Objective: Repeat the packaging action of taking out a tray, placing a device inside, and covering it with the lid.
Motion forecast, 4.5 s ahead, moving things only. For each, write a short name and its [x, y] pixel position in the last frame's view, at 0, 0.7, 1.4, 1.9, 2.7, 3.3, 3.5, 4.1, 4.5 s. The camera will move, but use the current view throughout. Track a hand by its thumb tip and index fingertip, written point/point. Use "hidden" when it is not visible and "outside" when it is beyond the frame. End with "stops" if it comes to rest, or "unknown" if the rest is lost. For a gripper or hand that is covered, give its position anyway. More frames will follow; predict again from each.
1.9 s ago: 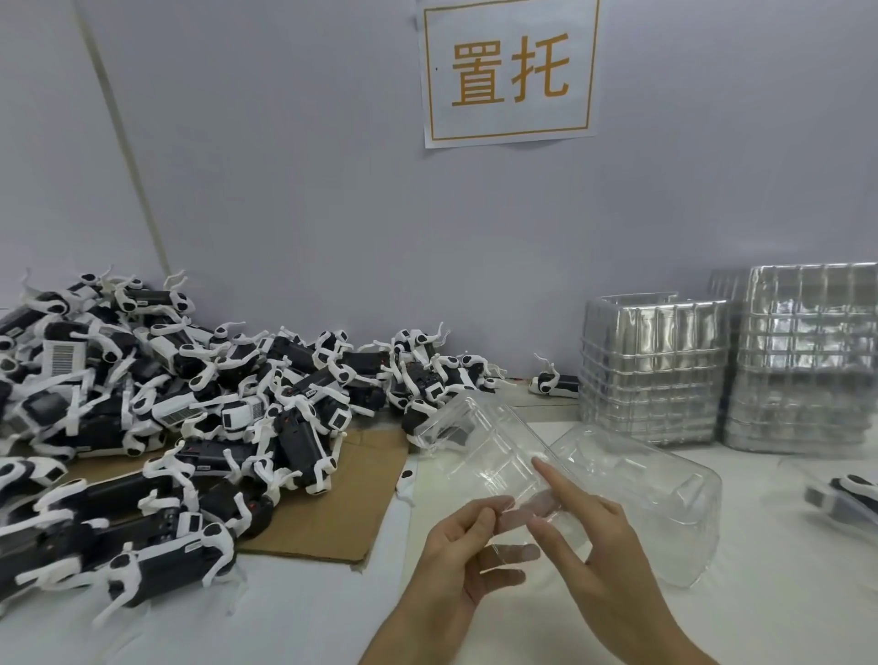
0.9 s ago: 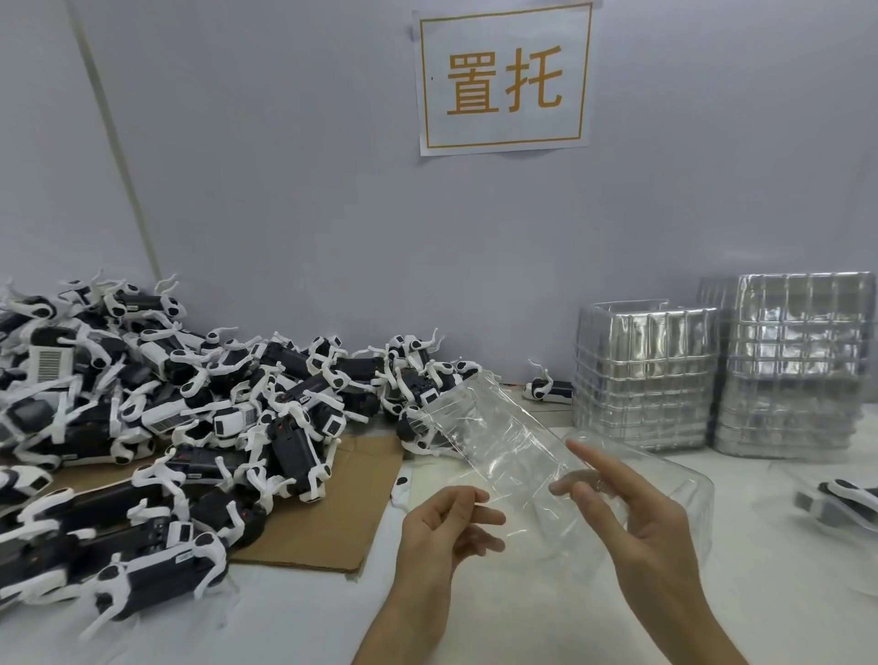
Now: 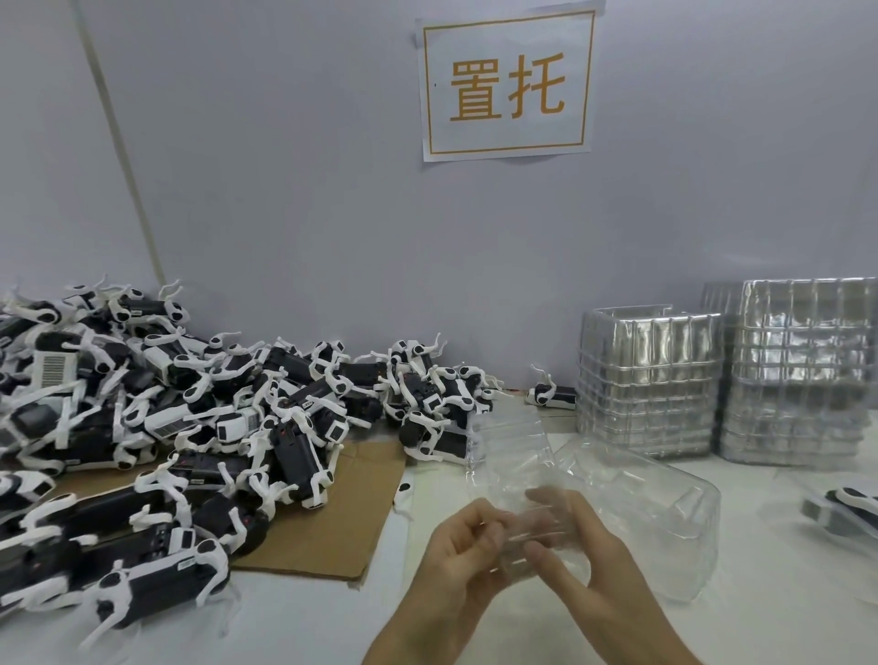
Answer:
clear plastic tray: [519, 487] [513, 477] [503, 511] [522, 515] [541, 524] [523, 529] [513, 529] stops
clear plastic tray: [524, 487] [520, 477] [524, 511] [530, 515] [550, 524] [544, 525] stops
left hand: [520, 524]/[517, 525] [475, 505]/[474, 506] [504, 541]/[492, 525] [480, 499]/[479, 548] [478, 489]/[512, 509] [489, 515]/[501, 533] [463, 488]/[490, 522] [466, 488]/[482, 527] [461, 483]/[477, 525]
right hand: [519, 549]/[524, 507] [540, 531]/[535, 492] [537, 543]/[544, 491] [550, 534]/[547, 487] [545, 536]/[537, 503] [531, 550]/[532, 501] [528, 558]/[530, 506] [521, 557]/[523, 509] [523, 555]/[525, 511]

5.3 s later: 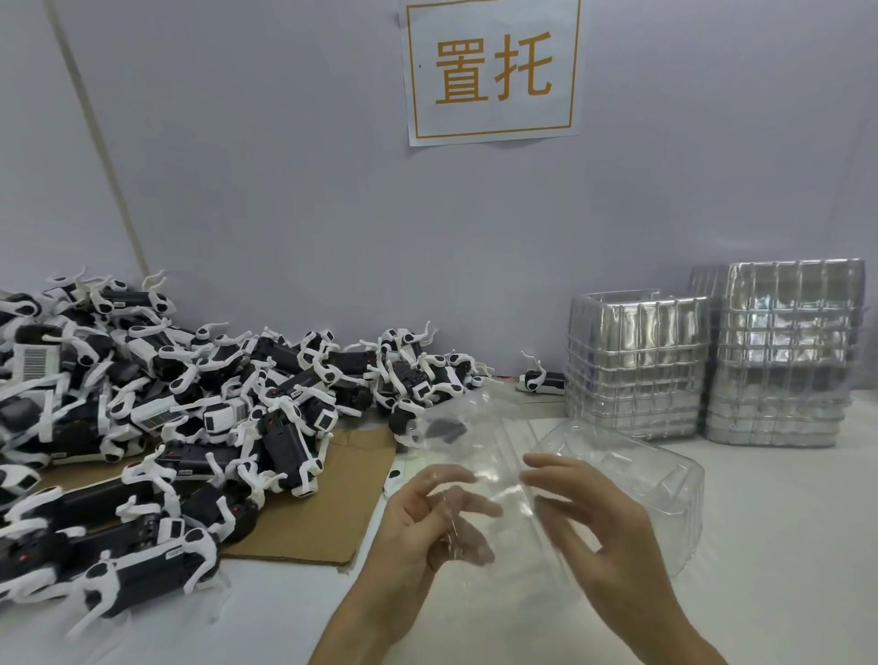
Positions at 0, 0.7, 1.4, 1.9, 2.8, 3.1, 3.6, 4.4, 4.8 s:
clear plastic tray: [487, 494] [390, 460] [404, 473] [428, 488] [433, 494] [437, 483] [429, 477] [418, 486] [455, 492]
clear plastic tray: [514, 491] [614, 413] [616, 474] [609, 478] [607, 477] [587, 471] [649, 203] [621, 266] [621, 266]
clear plastic tray: [627, 496] [627, 496] [627, 496] [627, 496] [604, 496] [584, 488] [626, 238] [621, 296] [621, 296]
left hand: [474, 494]/[479, 483] [363, 471]/[374, 468] [341, 487]/[347, 494] [370, 488]/[378, 490] [375, 490]/[382, 504] [370, 490]/[381, 499] [378, 492]/[386, 500] [393, 492]/[402, 499] [415, 495]/[424, 492]
right hand: [533, 507]/[522, 483] [654, 440]/[631, 438] [627, 489]/[624, 443] [643, 487]/[628, 453] [610, 507]/[602, 471] [602, 516]/[590, 484] [644, 250]/[644, 203] [527, 480]/[523, 437] [535, 527]/[529, 479]

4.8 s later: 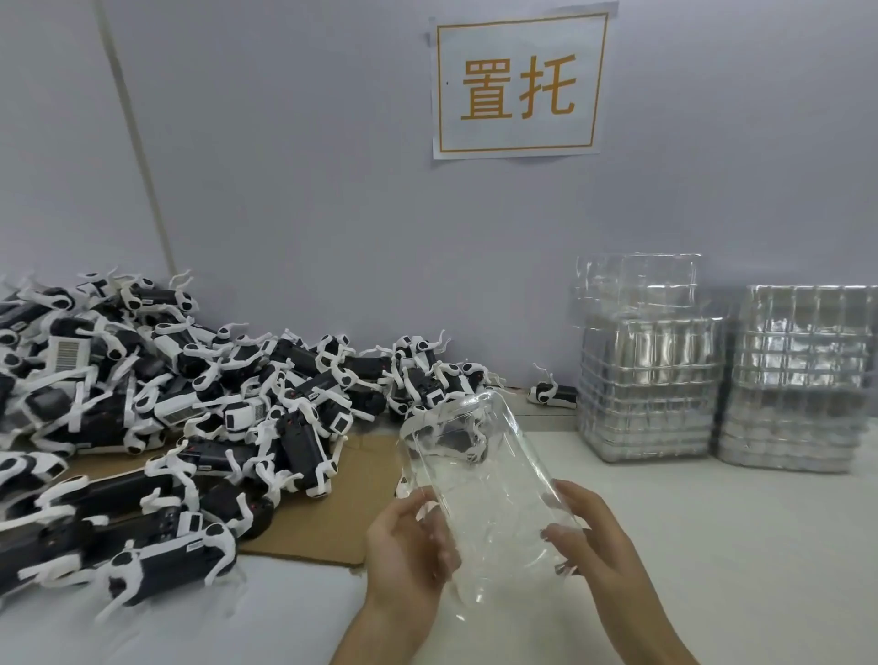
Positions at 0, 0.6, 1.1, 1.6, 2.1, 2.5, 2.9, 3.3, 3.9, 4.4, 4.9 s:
clear plastic tray: [487, 496] [561, 561] [499, 560] [522, 547] stops
black and white robot dog: [446, 439] [446, 439] [446, 439] [446, 439] [440, 437] [492, 447] [512, 435] [481, 409] [541, 397] [582, 403] [620, 394]
black and white robot dog: hidden hidden hidden [451, 403] [451, 403] [473, 411] [475, 412] [478, 413] [484, 416] [511, 439] [547, 511]
black and white robot dog: hidden hidden hidden hidden hidden [454, 405] [458, 437] [456, 441] [434, 458] stops
left hand: [431, 500]/[440, 498] [466, 492]/[465, 472] [437, 504]/[425, 480] [404, 518]/[407, 479] [391, 523]/[405, 489] [415, 522]/[428, 495] [433, 524]/[442, 495] [463, 527]/[466, 498] [471, 525]/[468, 500] [470, 527]/[473, 502] [481, 530]/[483, 513]
right hand: [550, 537]/[544, 490] [595, 506]/[575, 508] [616, 523]/[607, 505] [567, 489]/[555, 483] [479, 446]/[478, 453] [529, 422]/[527, 440] [555, 400]/[544, 410] [515, 378]/[505, 392] [556, 351]/[551, 365] [580, 380]/[589, 385] [612, 391]/[625, 391]

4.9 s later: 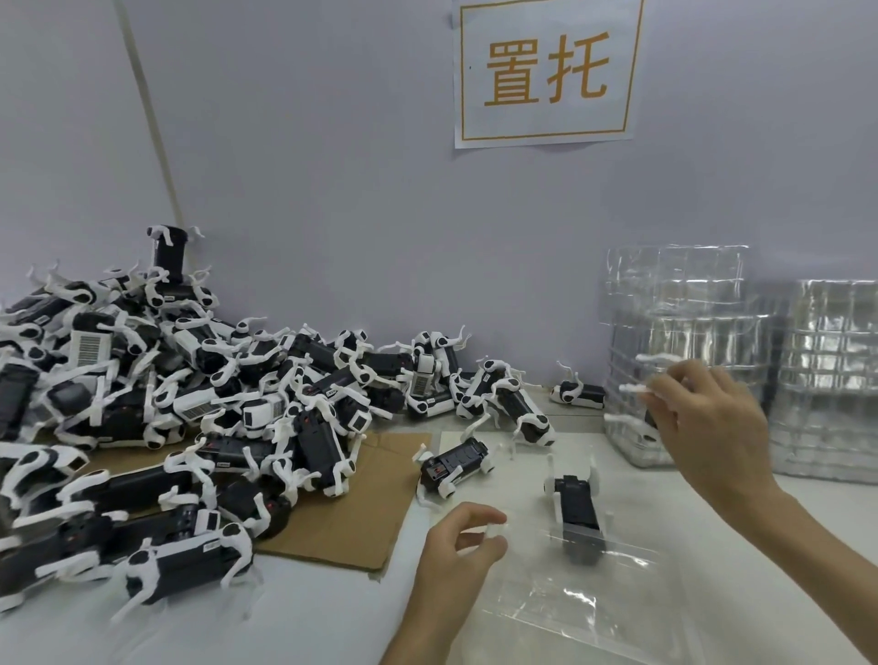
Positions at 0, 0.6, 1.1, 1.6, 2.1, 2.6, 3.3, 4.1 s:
black and white robot dog: [661, 398] [560, 476] [514, 478] [537, 486] [621, 487] [566, 549] [566, 563] [563, 571]
left hand: [507, 541]/[509, 521] [505, 507]/[489, 439] [465, 473]/[478, 456] [493, 477]/[491, 471] [517, 549]/[515, 512] [483, 526]/[503, 504] [484, 526]/[502, 516] [479, 530]/[505, 536]
right hand: [649, 393]/[664, 394] [613, 458]/[603, 477] [576, 483]/[557, 460] [569, 526]/[567, 455] [641, 472]/[637, 467] [583, 529]/[579, 528] [582, 546]/[574, 538] [581, 552]/[575, 553]

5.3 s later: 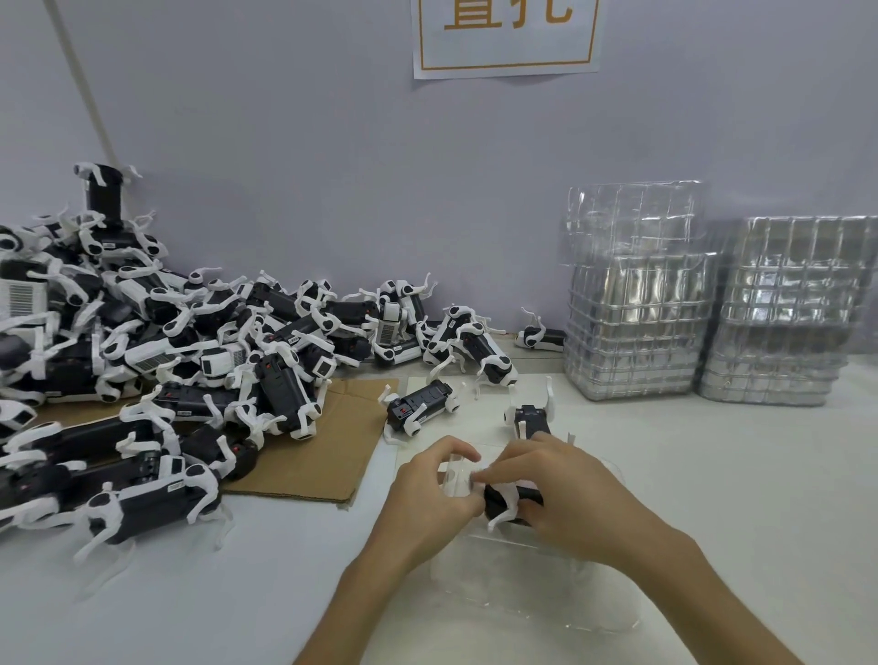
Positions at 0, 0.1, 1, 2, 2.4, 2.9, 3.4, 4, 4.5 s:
clear plastic tray: [535, 548] [535, 547] [525, 434] [526, 454] [532, 450] [616, 500] [679, 535] [694, 500] [694, 500]
black and white robot dog: [514, 499] [516, 497] [519, 423] [524, 441] [530, 442] [605, 475] [666, 506] [682, 477] [682, 477]
left hand: [481, 496]/[484, 460] [482, 491]/[484, 461] [474, 451]/[447, 393] [517, 472]/[458, 412] [514, 467]/[459, 413] [483, 478]/[493, 466] [541, 506]/[558, 479] [469, 481]/[490, 469] [476, 486]/[497, 476]
right hand: [493, 506]/[458, 471] [512, 495]/[471, 449] [572, 444]/[582, 356] [553, 437]/[577, 380] [554, 451]/[576, 384] [637, 458]/[652, 425] [691, 471]/[682, 431] [535, 534]/[550, 457] [591, 479]/[624, 433]

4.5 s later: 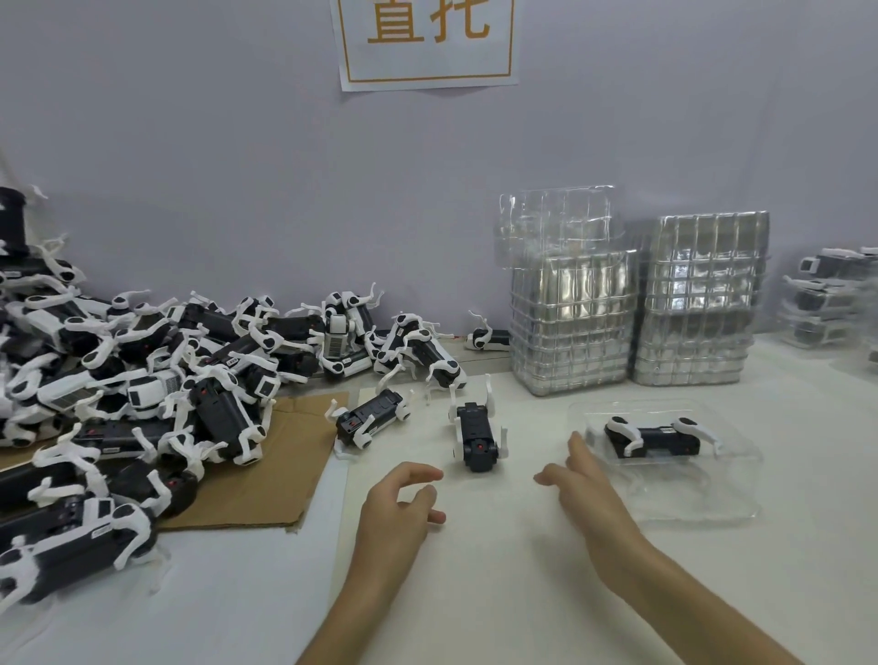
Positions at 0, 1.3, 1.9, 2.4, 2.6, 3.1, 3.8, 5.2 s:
clear plastic tray: [557, 219] [560, 220] [605, 170] [477, 263] [470, 462] [486, 447] [464, 463] [460, 531]
black and white robot dog: [476, 435] [476, 435] [476, 435] [476, 435] [476, 435] [476, 435] [476, 435] [538, 411]
left hand: [424, 492]/[444, 480] [429, 495]/[447, 483] [435, 498]/[452, 485] [413, 463]/[438, 468] [373, 443]/[407, 454] [405, 459]/[417, 459] [378, 466]/[388, 459] [390, 471]/[395, 458]
right hand: [534, 472]/[564, 425] [542, 268]/[538, 184] [610, 200]/[605, 151] [483, 317]/[465, 290] [487, 516]/[463, 475] [485, 520]/[480, 486] [526, 443]/[506, 428] [539, 422]/[569, 445]

